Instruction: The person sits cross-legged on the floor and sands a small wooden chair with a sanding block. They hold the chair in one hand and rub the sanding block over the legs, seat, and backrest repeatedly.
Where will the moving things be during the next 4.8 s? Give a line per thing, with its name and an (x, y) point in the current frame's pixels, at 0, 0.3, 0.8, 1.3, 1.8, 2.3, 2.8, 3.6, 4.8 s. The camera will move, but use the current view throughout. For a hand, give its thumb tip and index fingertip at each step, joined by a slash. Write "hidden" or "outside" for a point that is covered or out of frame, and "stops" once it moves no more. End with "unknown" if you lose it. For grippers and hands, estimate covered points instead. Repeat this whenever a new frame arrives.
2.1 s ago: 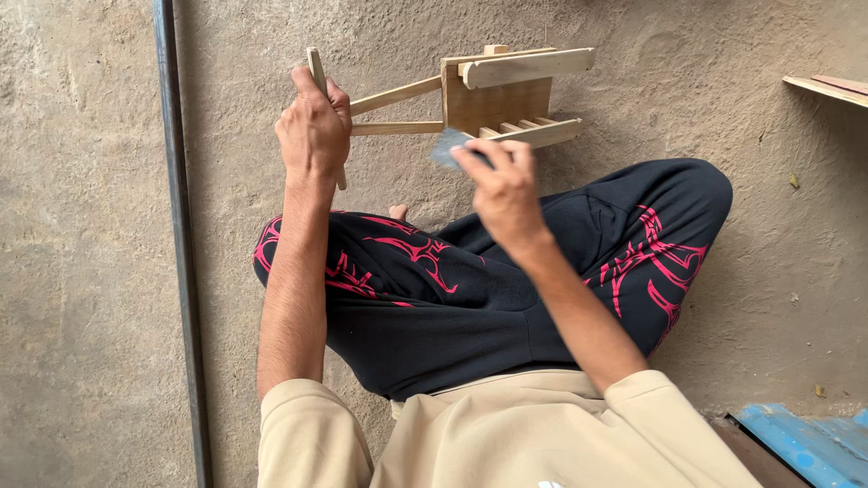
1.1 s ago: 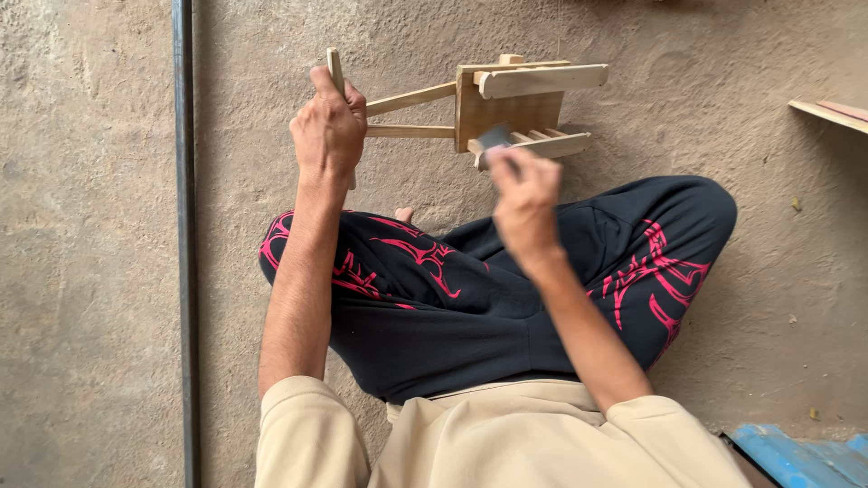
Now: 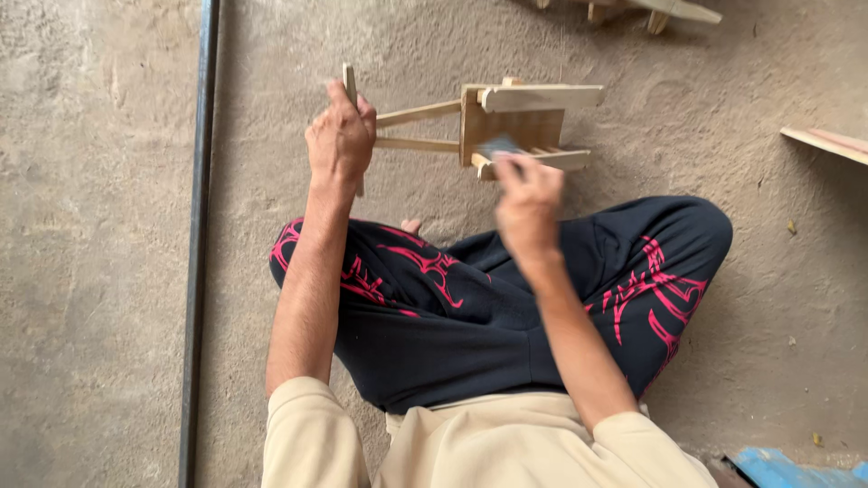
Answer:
dark gray sanding block: (500, 149) (490, 145) (569, 148) (467, 172) (484, 156) (495, 157) (566, 152) (616, 145) (590, 80)
left hand: (360, 99)/(344, 97) (357, 95)/(341, 95) (355, 92)/(345, 96) (354, 91)/(349, 96) (355, 91)/(349, 93) (358, 89)/(351, 91) (352, 88)/(343, 90) (350, 101)/(333, 105) (348, 119)/(334, 128)
right hand: (514, 191)/(497, 163) (509, 173)/(491, 149) (586, 166)/(569, 145) (495, 176)/(469, 168) (537, 167)/(501, 154) (531, 168)/(503, 149) (589, 166)/(573, 147) (610, 158)/(627, 125) (582, 118)/(574, 80)

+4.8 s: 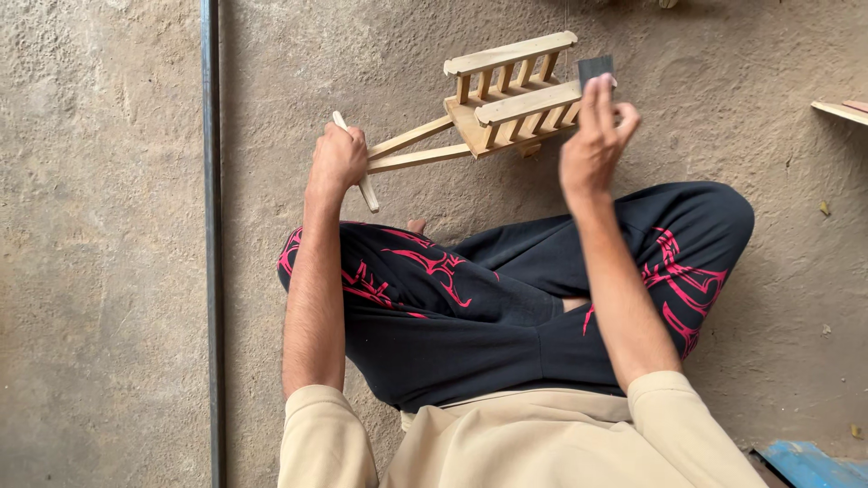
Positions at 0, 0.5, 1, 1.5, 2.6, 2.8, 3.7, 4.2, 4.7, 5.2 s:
dark gray sanding block: (595, 75) (582, 79) (481, 130) (533, 114) (560, 133) (513, 144) (550, 128) (534, 153) (541, 151) (563, 146)
left hand: (350, 129)/(338, 138) (350, 128)/(336, 138) (353, 122)/(335, 129) (354, 118)/(337, 123) (352, 115)/(335, 118) (350, 114)/(333, 116) (349, 113)/(333, 115) (355, 105)/(341, 101) (355, 98)/(344, 90) (352, 99)/(344, 93)
right hand: (588, 115)/(577, 75) (576, 115)/(577, 81) (524, 152)/(509, 127) (547, 142)/(526, 115) (561, 159)/(566, 130) (527, 193)/(513, 162) (556, 171)/(547, 132) (546, 182)/(529, 159) (558, 168)/(536, 148) (574, 170)/(556, 147)

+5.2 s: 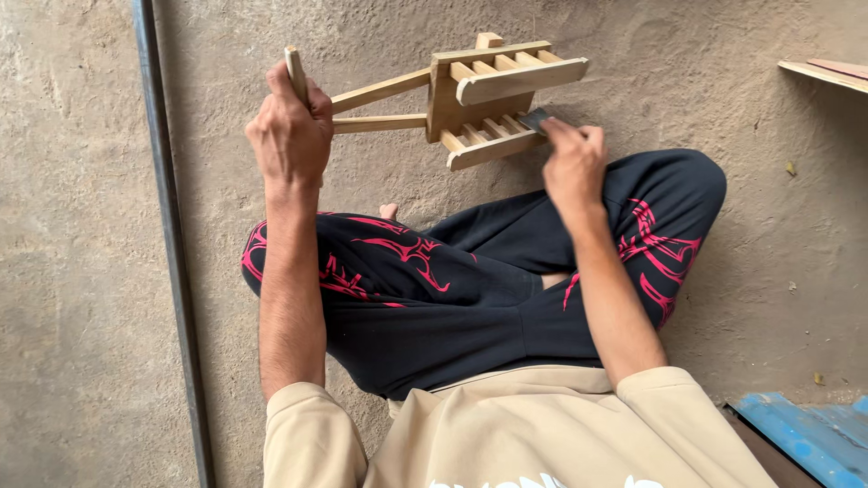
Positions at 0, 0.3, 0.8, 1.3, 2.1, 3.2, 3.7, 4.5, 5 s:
small wooden cart-like chair with slatted rails: (472, 100) (477, 100) (484, 102) (494, 90) (441, 61) (439, 63) (428, 58) (405, 67) (404, 75)
dark gray sanding block: (537, 121) (504, 128) (533, 128) (501, 133) (467, 121) (497, 91) (499, 84) (534, 76) (535, 83)
left hand: (304, 80)/(294, 73) (302, 80)/(294, 75) (304, 88)/(299, 84) (346, 71)/(328, 46) (354, 39)/(327, 12) outside outside (380, 25)/outside (410, 61)/outside
right hand: (550, 145)/(530, 122) (532, 157)/(512, 138) (549, 155)/(531, 131) (520, 152)/(493, 133) (491, 153)/(463, 133) (537, 112)/(503, 94) (525, 120)/(499, 100) (535, 124)/(525, 79) (540, 134)/(529, 85)

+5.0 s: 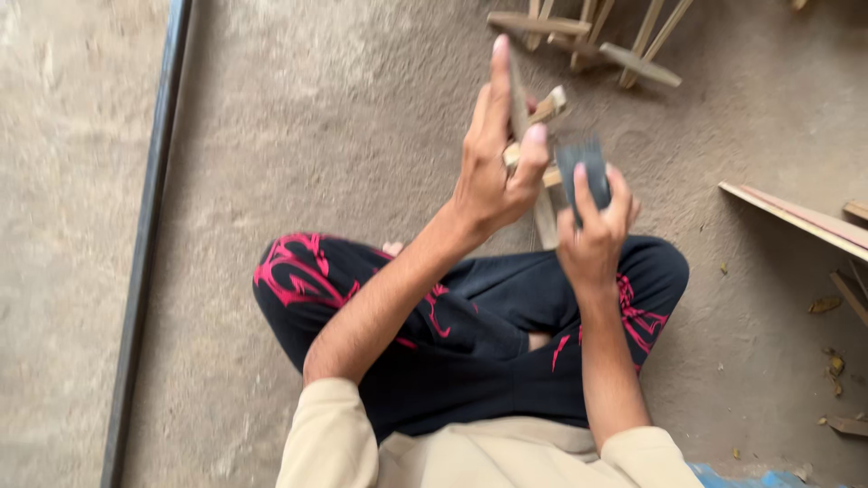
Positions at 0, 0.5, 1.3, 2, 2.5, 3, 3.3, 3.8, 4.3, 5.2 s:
small wooden cart-like chair with slatted rails: (534, 141) (551, 144) (556, 141) (554, 149) (559, 153) (554, 156) (554, 156) (557, 175) (513, 161) (498, 154)
dark gray sanding block: (582, 171) (603, 194) (594, 151) (594, 211) (589, 185) (586, 194) (583, 180) (587, 181) (551, 151) (519, 139)
left hand: (538, 130)/(492, 47) (558, 143)/(522, 58) (546, 137)/(516, 44) (539, 142)/(515, 40) (525, 140)/(500, 45) (516, 145)/(494, 49) (515, 150)/(484, 61) (473, 203)/(420, 126) (389, 218)/(343, 164) (366, 211)/(328, 169)
right hand: (574, 213)/(580, 172) (589, 220)/(596, 179) (581, 193)/(591, 152) (574, 240)/(591, 211) (566, 205)/(592, 181) (560, 200)/(593, 183) (560, 198)/(590, 184) (567, 203)/(578, 186) (535, 186)/(545, 163) (528, 170)/(529, 153)

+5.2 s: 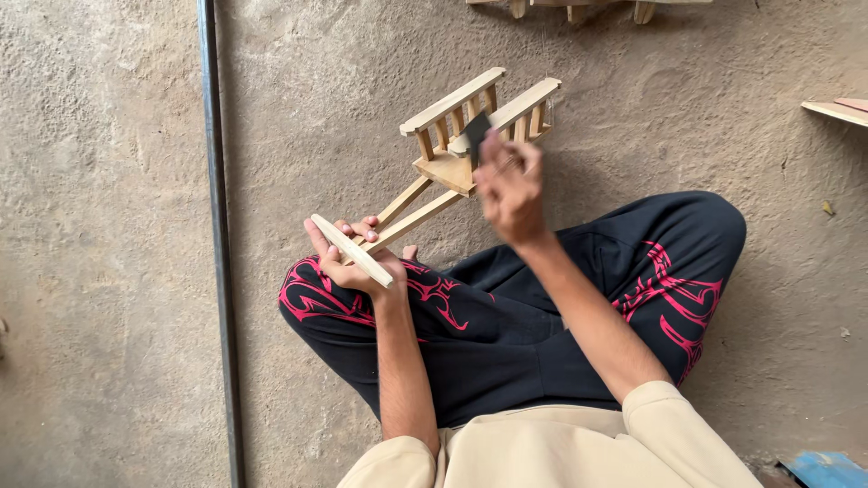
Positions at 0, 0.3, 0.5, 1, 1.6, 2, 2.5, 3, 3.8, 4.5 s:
dark gray sanding block: (477, 136) (544, 88) (473, 134) (486, 125) (551, 74) (537, 89) (547, 102) (549, 87) (482, 144) (546, 121)
right hand: (494, 163)/(495, 144) (524, 124)/(526, 112) (486, 167)/(490, 141) (499, 153)/(500, 142) (531, 104)/(537, 82) (526, 122)/(531, 98) (532, 126)/(541, 104) (541, 110)/(548, 91) (491, 177)/(495, 153) (540, 148)/(548, 122)

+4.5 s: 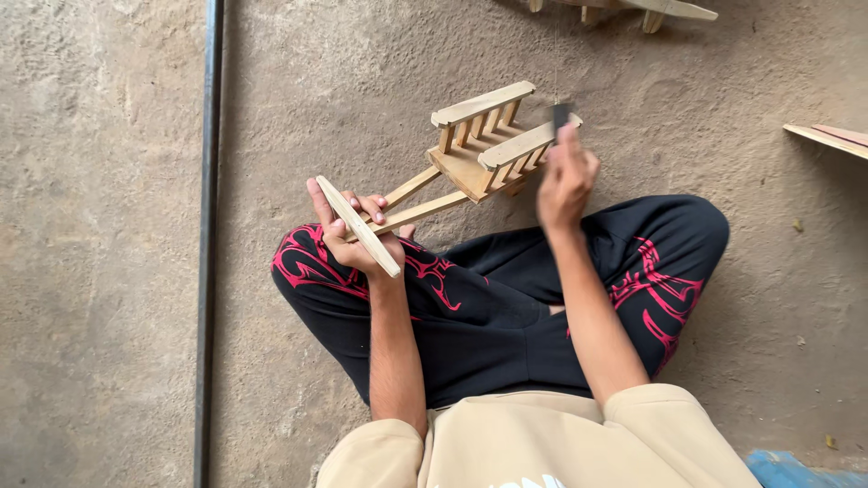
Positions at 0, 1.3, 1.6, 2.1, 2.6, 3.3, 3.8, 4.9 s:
dark gray sanding block: (560, 119) (499, 162) (545, 150) (524, 175) (489, 196) (493, 181) (491, 189) (502, 179)
left hand: (338, 221)/(313, 177) (347, 221)/(316, 171) (350, 220)/(318, 166) (330, 168)/(349, 149) (328, 123)/(349, 102) (349, 162)/(371, 150) (345, 158)/(359, 146) (327, 140)/(345, 135)
right hand: (550, 147)/(562, 120) (522, 189)/(520, 173) (547, 178)/(543, 161) (531, 202)/(531, 182) (510, 221)/(509, 202) (494, 213)/(490, 211) (501, 208)/(499, 206) (511, 211)/(511, 210)

